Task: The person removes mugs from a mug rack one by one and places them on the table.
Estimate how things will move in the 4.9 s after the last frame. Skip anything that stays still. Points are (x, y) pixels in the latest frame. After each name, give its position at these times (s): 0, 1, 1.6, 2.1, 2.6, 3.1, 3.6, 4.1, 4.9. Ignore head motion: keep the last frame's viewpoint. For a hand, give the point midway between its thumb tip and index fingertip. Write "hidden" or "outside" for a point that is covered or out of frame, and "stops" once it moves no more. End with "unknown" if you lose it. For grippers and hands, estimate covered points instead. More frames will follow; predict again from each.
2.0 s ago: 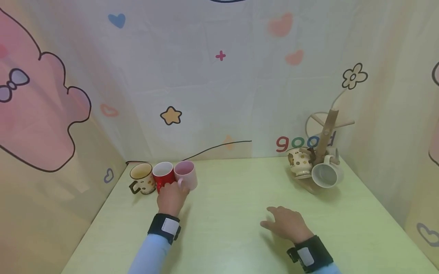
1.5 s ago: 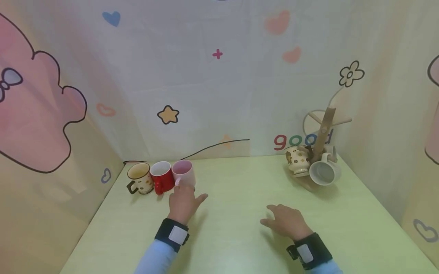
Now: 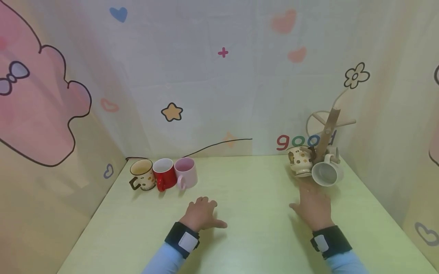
white ceramic mug: (327, 172) (327, 172) (327, 173) (325, 173) (326, 174) (327, 175) (331, 177) (331, 182) (293, 194)
right hand: (293, 191) (327, 177) (326, 175) (324, 173) (326, 176) (326, 177) (327, 179) (325, 182) (290, 188)

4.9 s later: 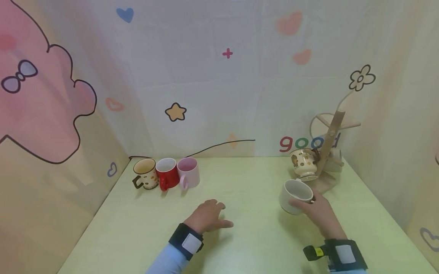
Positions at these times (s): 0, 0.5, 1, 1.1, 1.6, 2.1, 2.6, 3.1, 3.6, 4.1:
white ceramic mug: (296, 196) (276, 210) (263, 223) (262, 226) (256, 238) (258, 239) (258, 233) (250, 221) (240, 203) (229, 188)
left hand: (231, 212) (235, 210) (242, 211) (244, 212) (249, 226) (245, 230) (244, 230) (238, 223) (232, 209) (227, 194)
right hand: (293, 190) (276, 203) (264, 215) (262, 218) (257, 228) (259, 226) (261, 218) (263, 211) (269, 214) (269, 214)

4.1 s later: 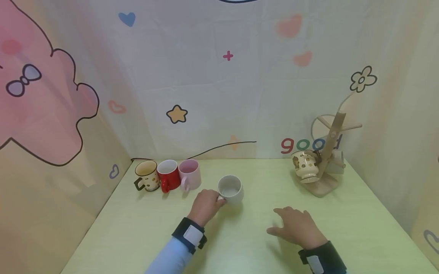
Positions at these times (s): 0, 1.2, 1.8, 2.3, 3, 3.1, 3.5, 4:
white ceramic mug: (230, 190) (213, 175) stops
left hand: (228, 196) (214, 181) (214, 178) (213, 177) (215, 179) (216, 179) (216, 180) (215, 186)

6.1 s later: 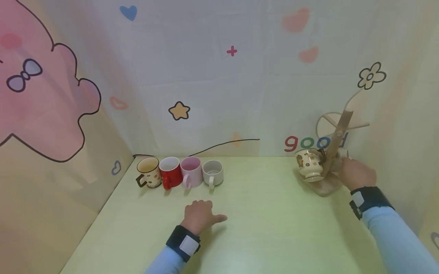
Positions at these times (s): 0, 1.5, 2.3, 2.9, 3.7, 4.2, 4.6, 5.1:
tall cream patterned mug: (310, 165) (315, 167) (309, 168) (308, 168) (317, 172) (321, 172) (326, 173) (328, 173)
glossy gray mug: (340, 158) hidden hidden hidden hidden (310, 155) (308, 158) (304, 160)
left hand: (222, 209) (228, 216) (227, 217) (228, 217) stops
right hand: (337, 167) (335, 157) (311, 159) (313, 160) (318, 164) (325, 165) (330, 164) (331, 162)

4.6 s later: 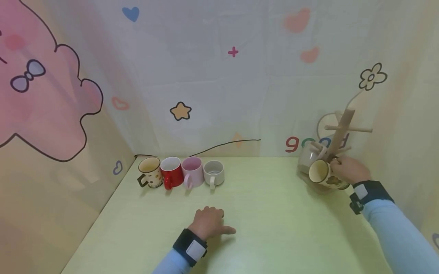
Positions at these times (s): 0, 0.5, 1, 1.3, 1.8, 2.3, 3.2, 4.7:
tall cream patterned mug: (327, 174) (329, 173) (330, 173) (330, 173) (330, 173) (330, 173) (328, 174) (341, 176)
right hand: (331, 165) (332, 163) (331, 161) (335, 158) (349, 170) (332, 176) (326, 175) (334, 174)

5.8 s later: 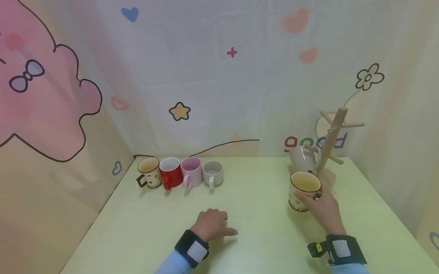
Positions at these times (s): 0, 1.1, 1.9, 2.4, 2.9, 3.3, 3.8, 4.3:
tall cream patterned mug: (304, 190) (263, 234) (261, 239) (263, 235) (261, 227) (255, 214) (247, 196) (243, 180)
left hand: (233, 221) (243, 209) (247, 226) (247, 227) (248, 223) (245, 213) (240, 199) (240, 184)
right hand: (302, 181) (263, 221) (259, 226) (262, 218) (268, 206) (270, 201) (276, 212) (274, 214)

